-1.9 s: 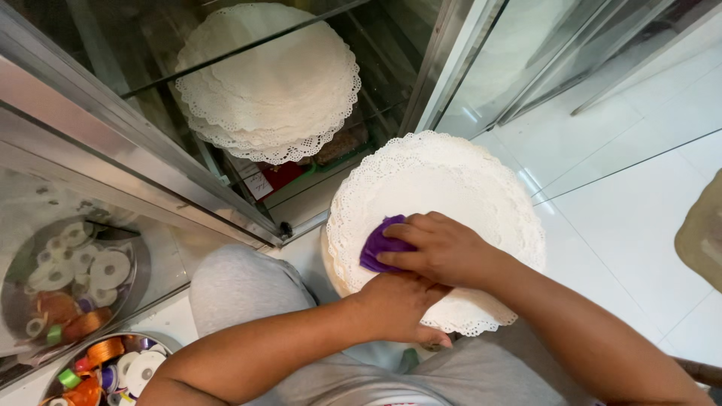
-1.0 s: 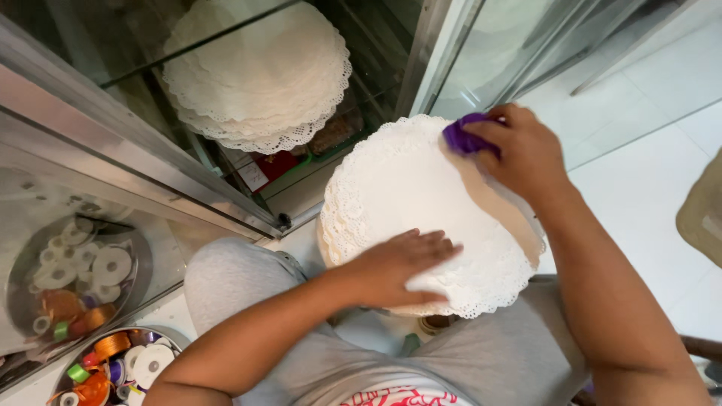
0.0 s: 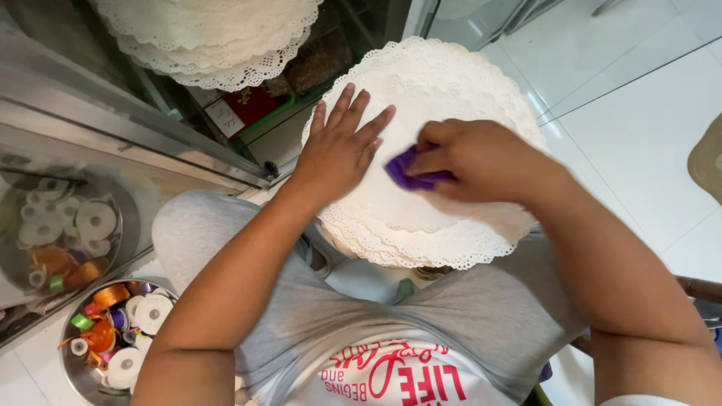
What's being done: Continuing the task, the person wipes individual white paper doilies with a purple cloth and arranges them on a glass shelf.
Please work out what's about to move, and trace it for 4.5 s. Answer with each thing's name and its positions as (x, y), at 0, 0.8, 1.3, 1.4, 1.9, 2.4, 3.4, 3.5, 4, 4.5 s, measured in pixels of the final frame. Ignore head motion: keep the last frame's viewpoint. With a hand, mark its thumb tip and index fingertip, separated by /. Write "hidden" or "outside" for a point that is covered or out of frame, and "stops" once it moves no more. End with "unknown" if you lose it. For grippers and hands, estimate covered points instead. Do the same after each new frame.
purple cloth: (413, 168) (386, 179) (525, 158) (564, 86) (532, 79) (420, 144) (440, 123) (447, 125) (455, 137) (445, 140)
left hand: (378, 141)/(392, 112) (356, 139)/(383, 106) (358, 136)/(383, 106) (358, 135)/(383, 105) (400, 151)/(410, 119) (414, 143)/(407, 98) (418, 122)/(403, 69) (428, 132)/(414, 78) (422, 122)/(395, 84) (454, 182)/(432, 77)
right hand: (435, 188)/(417, 175) (404, 192)/(377, 187) (546, 147)/(512, 147) (601, 86)/(592, 44) (576, 54)/(554, 45) (433, 185)/(437, 90) (460, 118)/(457, 99) (469, 125)/(460, 106) (482, 152)/(440, 99) (463, 157)/(453, 132)

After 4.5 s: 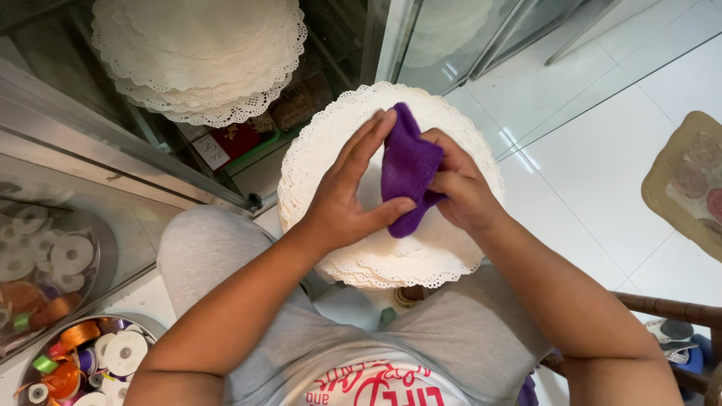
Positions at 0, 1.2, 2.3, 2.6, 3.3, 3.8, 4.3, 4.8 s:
purple cloth: (407, 170) (382, 199) (379, 138) (363, 189) (373, 203) (390, 190) (559, 109) (600, 109)
left hand: (415, 206)/(391, 118) (371, 164)/(364, 140) (400, 297)/(403, 232) (402, 291)/(408, 228) (354, 176)/(378, 149) (383, 196)/(380, 151) (388, 235)/(403, 190) (393, 236)/(392, 231)
right hand: (426, 186)/(417, 164) (397, 210)/(375, 155) (398, 165)/(374, 147) (393, 171)/(380, 138) (402, 220)/(372, 213) (415, 206)/(387, 192) (564, 130)/(574, 99) (604, 117)/(624, 105)

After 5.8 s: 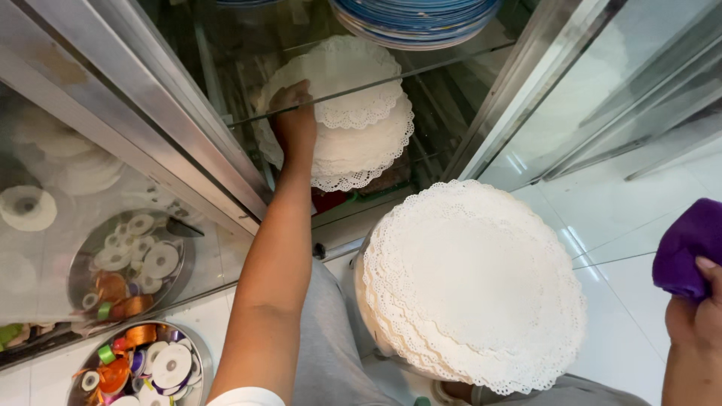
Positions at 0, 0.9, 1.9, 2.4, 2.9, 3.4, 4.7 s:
purple cloth: (690, 248) (686, 249) (636, 237) (638, 239) (633, 238) (617, 242) (447, 265)
white paper doily: (336, 83) (334, 102) (352, 120) stops
left hand: (303, 96)/(308, 81) (312, 112)/(310, 96) (469, 255)/(448, 220) (463, 237)/(456, 219) (465, 231)/(455, 224) (462, 252)/(451, 224) outside/(493, 332)
right hand: (702, 261)/(717, 240) (688, 263)/(714, 242) (638, 255)/(655, 232) (638, 256)/(657, 231) (635, 254)/(652, 230) (618, 256)/(631, 229) (448, 264)/(451, 262)

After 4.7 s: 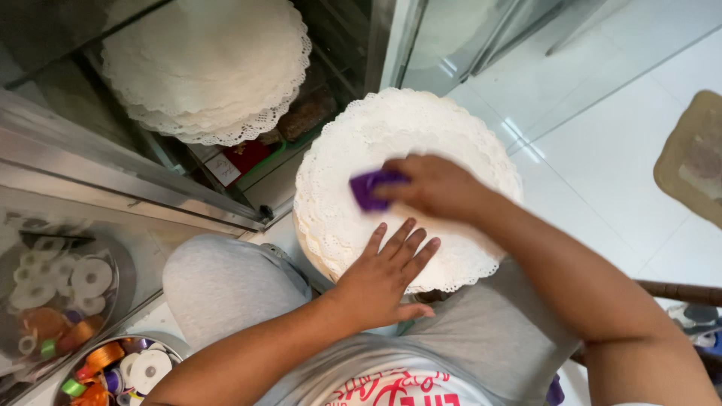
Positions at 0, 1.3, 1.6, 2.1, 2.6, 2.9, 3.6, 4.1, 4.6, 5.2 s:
purple cloth: (375, 189) (416, 235) (503, 236) (552, 114) (562, 114) (558, 120) (548, 122) (433, 144) (382, 105) (395, 95)
white paper doily: (408, 194) (408, 194) (408, 194) (413, 193) (413, 169) (280, 36) (212, 35) (209, 55) stops
left hand: (435, 314)/(436, 241) (351, 203)/(370, 174) (349, 205)/(367, 178) (415, 259)/(417, 236) (370, 163)/(390, 135) (195, 27)/(206, 0) (182, 56)/(159, 32) (440, 295)/(439, 222) (432, 303)/(433, 226) (432, 305)/(434, 225)
right hand: (373, 189)/(380, 185) (444, 246)/(422, 248) (527, 234)/(503, 239) (567, 131)/(564, 100) (573, 132)/(570, 92) (568, 135)/(565, 90) (557, 137)/(555, 100) (448, 167)/(431, 139) (401, 124)/(381, 107) (414, 113)/(395, 97)

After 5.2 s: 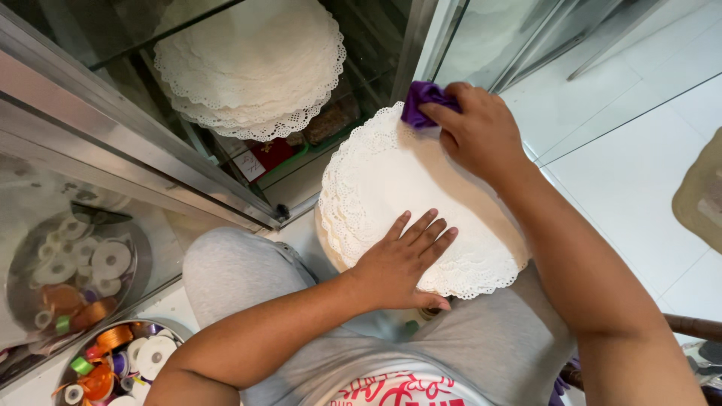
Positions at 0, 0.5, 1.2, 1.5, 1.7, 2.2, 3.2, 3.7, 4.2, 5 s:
purple cloth: (425, 105) (459, 118) (413, 276) (426, 151) (432, 226) (552, 129) (595, 123) (578, 137) (569, 134) (476, 215)
white paper doily: (425, 194) (425, 194) (425, 194) (425, 194) (425, 194) (425, 194) (444, 191) (442, 192) (447, 189) (389, 88)
left hand: (447, 311)/(454, 233) (451, 309)/(454, 233) (365, 170)/(387, 152) (382, 175)/(388, 150) (384, 176)/(387, 151) (436, 261)/(443, 220) (454, 242)/(446, 241) (449, 261)/(446, 244) (444, 242)/(447, 235) (325, 65)/(345, 59)
right hand: (442, 124)/(426, 107) (476, 141)/(460, 118) (438, 274)/(409, 281) (448, 173)/(432, 153) (461, 232)/(434, 233) (565, 147)/(570, 124) (601, 144)/(613, 120) (588, 148)/(599, 126) (578, 149)/(587, 123) (507, 225)/(476, 222)

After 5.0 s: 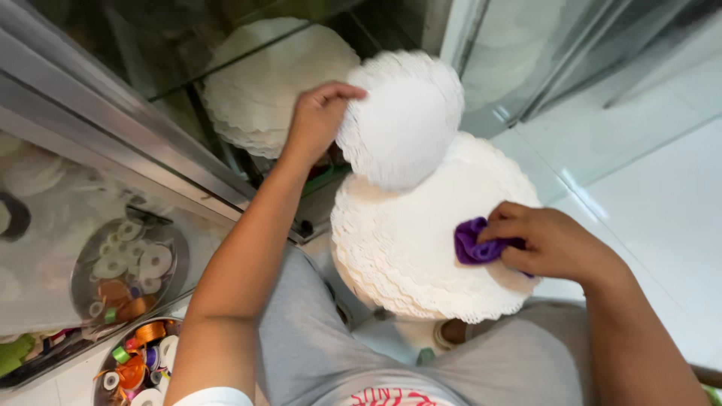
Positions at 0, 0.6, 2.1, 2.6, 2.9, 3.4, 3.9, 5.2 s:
purple cloth: (481, 241) (485, 242) (412, 224) (447, 203) (495, 185) (427, 249) (558, 163) (543, 164)
white paper doily: (400, 120) (284, 78) (290, 89) stops
left hand: (344, 99)/(362, 94) (258, 83)/(262, 69) (448, 338)/(462, 259) (423, 260)/(409, 198) (426, 265)/(406, 200) (418, 280)/(406, 196) (416, 275)/(409, 199) (424, 259)/(428, 254)
right hand: (512, 253)/(481, 249) (521, 251)/(488, 249) (437, 229)/(411, 222) (469, 223)/(448, 204) (516, 206)/(498, 186) (453, 260)/(430, 259) (576, 192)/(563, 163) (566, 188)/(546, 161)

